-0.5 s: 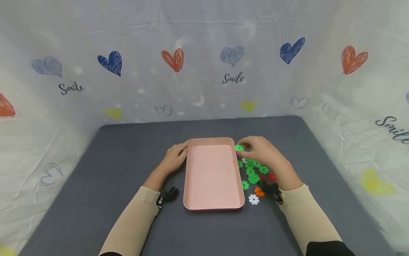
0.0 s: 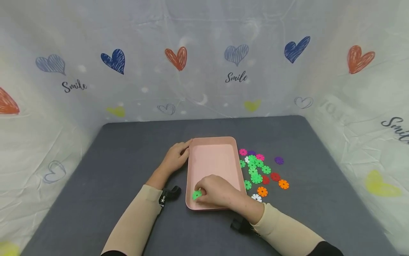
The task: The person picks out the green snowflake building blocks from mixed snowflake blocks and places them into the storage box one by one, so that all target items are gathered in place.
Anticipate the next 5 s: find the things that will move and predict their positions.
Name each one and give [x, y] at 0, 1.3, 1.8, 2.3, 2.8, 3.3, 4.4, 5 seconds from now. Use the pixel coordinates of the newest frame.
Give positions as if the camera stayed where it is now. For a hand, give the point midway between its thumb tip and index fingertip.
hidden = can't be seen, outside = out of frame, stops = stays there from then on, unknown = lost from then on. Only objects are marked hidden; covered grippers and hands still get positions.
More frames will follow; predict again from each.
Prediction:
green snowflake block: [197, 195] [196, 203] stops
green snowflake block: [242, 164] [248, 153] [196, 181] [196, 191] stops
green snowflake block: [252, 159] [252, 159] [252, 159] [252, 159] [253, 157] [253, 156] [197, 177] [198, 178]
right hand: [196, 200] [244, 156] [195, 183] [200, 177] [245, 152] [249, 154] [196, 175] [254, 159]

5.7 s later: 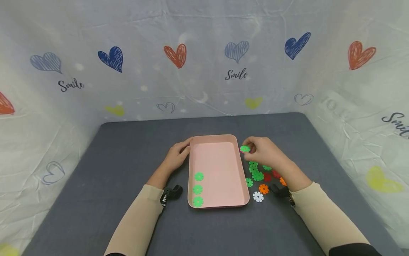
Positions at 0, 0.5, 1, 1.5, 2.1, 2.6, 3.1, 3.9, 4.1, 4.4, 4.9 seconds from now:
green snowflake block: [245, 149] [201, 162] [199, 168] stops
green snowflake block: [267, 167] [267, 167] [267, 167] [267, 166] [266, 165] [229, 147] [202, 157] [200, 159] stops
right hand: [243, 151] [200, 163] [205, 159] [249, 159] [264, 166] [227, 149] [201, 159] [209, 151] [231, 155] [251, 162] [253, 163]

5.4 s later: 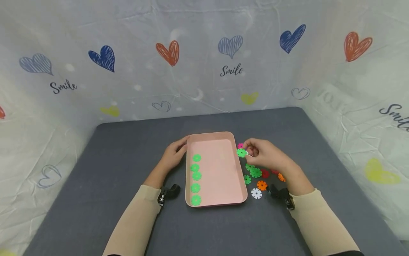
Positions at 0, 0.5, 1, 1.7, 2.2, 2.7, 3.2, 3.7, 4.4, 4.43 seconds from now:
green snowflake block: [242, 153] [209, 192] [209, 197] stops
green snowflake block: [250, 167] [250, 167] [250, 167] [249, 166] [249, 167] [228, 161] [208, 186] stops
green snowflake block: [247, 179] [247, 179] [247, 179] [247, 179] [247, 179] [247, 179] [247, 179] [247, 179] [246, 167] [246, 165]
right hand: [243, 156] [212, 191] [216, 182] [247, 168] [250, 170] [227, 165] [207, 188] [240, 166] [248, 170] [246, 169]

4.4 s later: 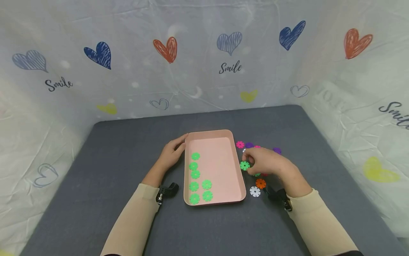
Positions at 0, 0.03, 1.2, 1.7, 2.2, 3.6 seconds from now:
green snowflake block: [245, 166] [244, 164] [206, 174] stops
green snowflake block: [256, 174] [256, 174] hidden [255, 171] [252, 172] [205, 164]
right hand: [246, 168] [245, 167] [214, 166] [252, 170] [251, 173] [208, 157]

